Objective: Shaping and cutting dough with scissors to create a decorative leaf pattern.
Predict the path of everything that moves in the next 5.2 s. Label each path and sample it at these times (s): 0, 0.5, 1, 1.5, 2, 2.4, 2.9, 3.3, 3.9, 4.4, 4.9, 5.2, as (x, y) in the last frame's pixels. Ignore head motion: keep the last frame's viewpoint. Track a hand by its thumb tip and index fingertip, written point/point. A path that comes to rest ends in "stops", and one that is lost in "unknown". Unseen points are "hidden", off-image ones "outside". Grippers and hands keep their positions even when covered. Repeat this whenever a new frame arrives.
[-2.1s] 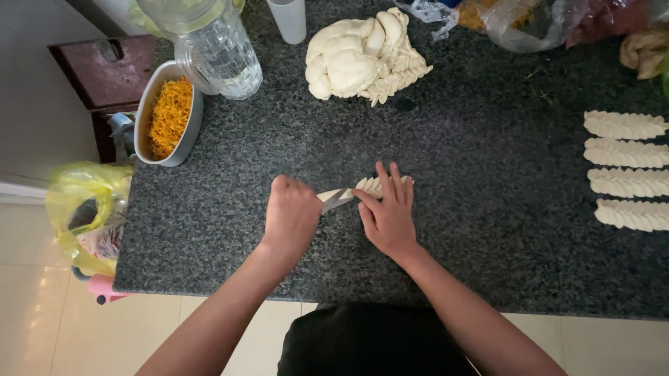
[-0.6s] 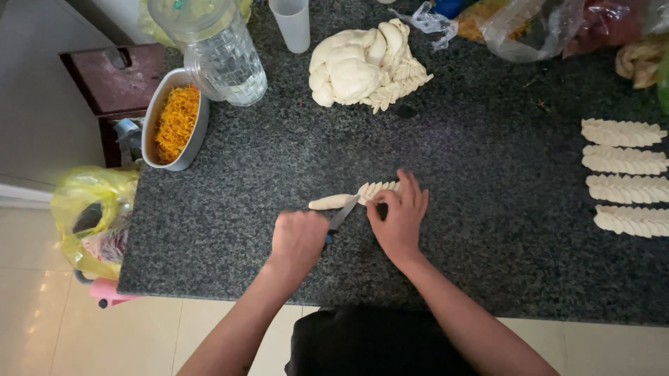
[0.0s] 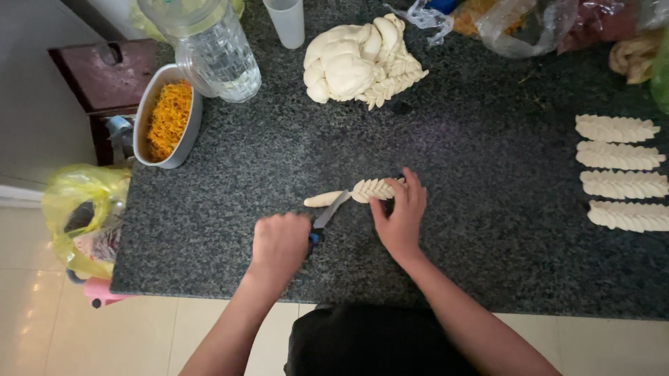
blue-handled scissors: (319, 225) (313, 223) (310, 224) (309, 221) (314, 213) (319, 207) (330, 208) (308, 216) (300, 219) (298, 222) (300, 214) (314, 210)
left hand: (290, 228)/(296, 239) (285, 228)/(290, 235) (285, 230)/(289, 235) (284, 225)/(288, 228) (296, 202)/(296, 202) (295, 200)/(296, 203) (304, 211)/(306, 219) (276, 221)/(285, 232) (270, 220)/(276, 228) (269, 228)/(274, 233) (278, 203)/(279, 205) (295, 199)/(292, 201)
right hand: (372, 197)/(386, 180) (371, 197)/(391, 176) (376, 196)/(388, 177) (376, 195)/(387, 174) (355, 197)/(349, 197) (356, 195)/(348, 195) (345, 204)/(347, 193) (354, 190)/(358, 185) (347, 203)/(347, 183) (348, 214)/(347, 185) (358, 199)/(352, 187) (350, 202)/(343, 195)

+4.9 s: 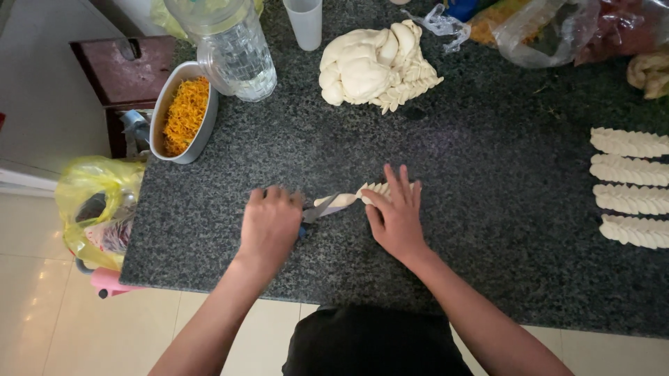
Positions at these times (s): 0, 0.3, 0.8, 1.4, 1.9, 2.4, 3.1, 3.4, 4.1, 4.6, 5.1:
blue-handled scissors: (310, 215) (324, 212) (328, 210) (329, 214) (331, 221) (332, 220) (326, 221) (306, 216) (321, 212) (332, 211) (314, 215)
left hand: (289, 204)/(290, 206) (306, 200)/(303, 202) (300, 205)/(303, 214) (299, 216)/(304, 226) (302, 220)/(310, 231) (301, 222)/(307, 234) (295, 220)/(302, 233) (285, 209)/(286, 204) (301, 203)/(300, 206) (302, 213)/(304, 222) (281, 218)/(290, 229)
right hand: (368, 203)/(362, 191) (360, 206)/(353, 199) (359, 206)/(354, 198) (356, 204)/(359, 199) (365, 203)/(369, 200) (366, 203)/(372, 204) (372, 206)/(385, 190) (380, 200)/(378, 189) (356, 203)/(351, 203) (350, 207)/(350, 197) (357, 191)/(360, 186)

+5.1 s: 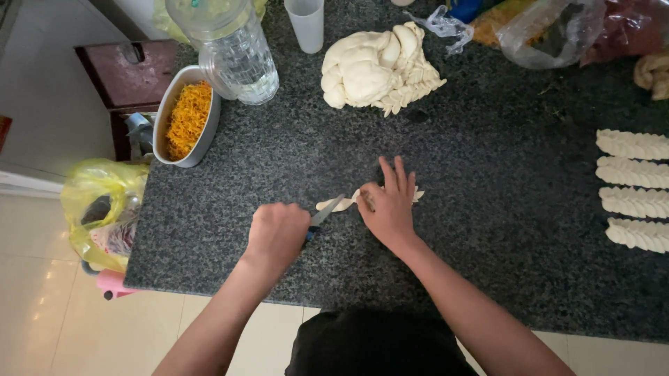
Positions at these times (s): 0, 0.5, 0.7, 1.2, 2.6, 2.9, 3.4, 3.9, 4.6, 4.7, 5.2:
blue-handled scissors: (317, 218) (312, 217) (311, 219) (307, 223) (319, 219) (322, 215) (326, 213) (333, 213) (331, 221) stops
left hand: (283, 221)/(292, 232) (281, 219)/(287, 230) (280, 221)/(287, 230) (278, 232)/(281, 231) (300, 207)/(299, 210) (300, 208)/(301, 211) (300, 209)/(303, 217) (304, 217)/(310, 227) (301, 228)/(309, 238) (300, 228)/(308, 237) (298, 231)/(305, 242)
right hand: (360, 193)/(363, 189) (356, 191)/(362, 189) (357, 190)/(364, 185) (354, 210)/(356, 191) (364, 206)/(358, 197) (357, 208)/(351, 202) (356, 209)/(350, 202) (346, 211)/(342, 201) (359, 211)/(363, 205) (359, 212)/(364, 205) (357, 210)/(367, 215)

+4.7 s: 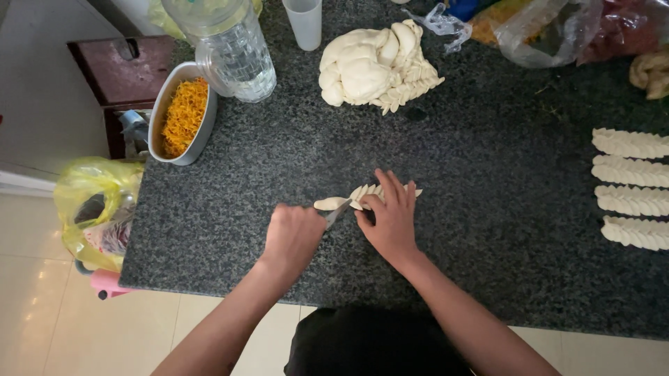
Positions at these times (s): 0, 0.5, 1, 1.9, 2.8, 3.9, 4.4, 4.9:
blue-handled scissors: (330, 218) (329, 222) (329, 224) (310, 221) (319, 213) (309, 215) (301, 219) (297, 224)
left hand: (300, 226)/(308, 235) (298, 228)/(305, 240) (298, 228)/(306, 239) (277, 223)/(284, 234) (295, 205)/(296, 207) (276, 219)/(282, 233) (268, 222)/(276, 230) (268, 229)/(271, 234)
right hand: (359, 210)/(364, 203) (357, 208)/(367, 213) (362, 207)/(369, 210) (363, 208)/(374, 203) (352, 202)/(346, 201) (350, 198)/(356, 194) (350, 205)/(350, 185) (346, 216)/(349, 190)

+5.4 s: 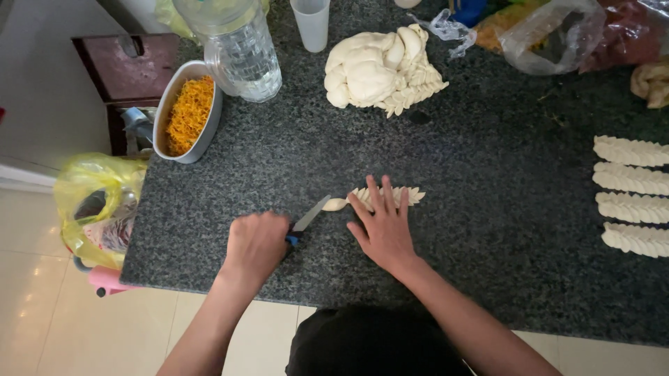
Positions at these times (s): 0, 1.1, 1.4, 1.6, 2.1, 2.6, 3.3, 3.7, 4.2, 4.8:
blue-handled scissors: (299, 227) (314, 216) (317, 214) (320, 213) (322, 217) (325, 223) (323, 230) (302, 219) (309, 217) (318, 214)
left hand: (270, 232)/(273, 237) (291, 205)/(288, 208) (289, 209)/(292, 213) (291, 212)/(296, 221) (296, 221)/(301, 237) (295, 226)/(301, 237) (292, 232)/(299, 243) (272, 218)/(276, 228) (287, 207)/(288, 210) (286, 214)/(293, 227)
right hand: (348, 222)/(349, 196) (353, 206)/(344, 203) (353, 206)/(345, 203) (353, 206)/(345, 205) (341, 205)/(340, 198) (354, 210)/(359, 205) (357, 209)/(367, 207) (362, 209)/(359, 201) (346, 205)/(341, 204) (346, 206)/(340, 204)

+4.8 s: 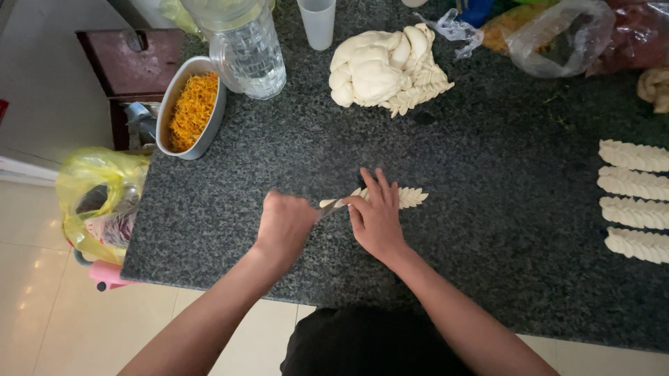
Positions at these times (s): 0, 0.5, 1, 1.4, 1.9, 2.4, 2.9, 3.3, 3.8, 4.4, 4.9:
blue-handled scissors: (323, 213) (314, 216) (298, 218) (295, 222) (294, 224) (293, 227) (307, 222) (310, 220) (316, 217) (316, 225) (319, 228)
left hand: (291, 212)/(298, 226) (282, 221)/(290, 233) (267, 219)/(273, 230) (266, 224)/(270, 232) (263, 232)/(268, 235) (271, 220)/(276, 215) (287, 212)/(286, 208) (297, 215)/(284, 206) (288, 215)/(294, 228) (284, 227)/(292, 241) (287, 228)/(295, 241)
right hand: (352, 206)/(345, 204) (347, 202)/(353, 198) (348, 207)/(346, 188) (346, 218)/(347, 192) (347, 223)/(346, 196) (359, 210)/(360, 189) (349, 210)/(343, 206) (348, 207)/(342, 205) (348, 207)/(343, 197) (347, 212)/(353, 207) (353, 211)/(358, 211)

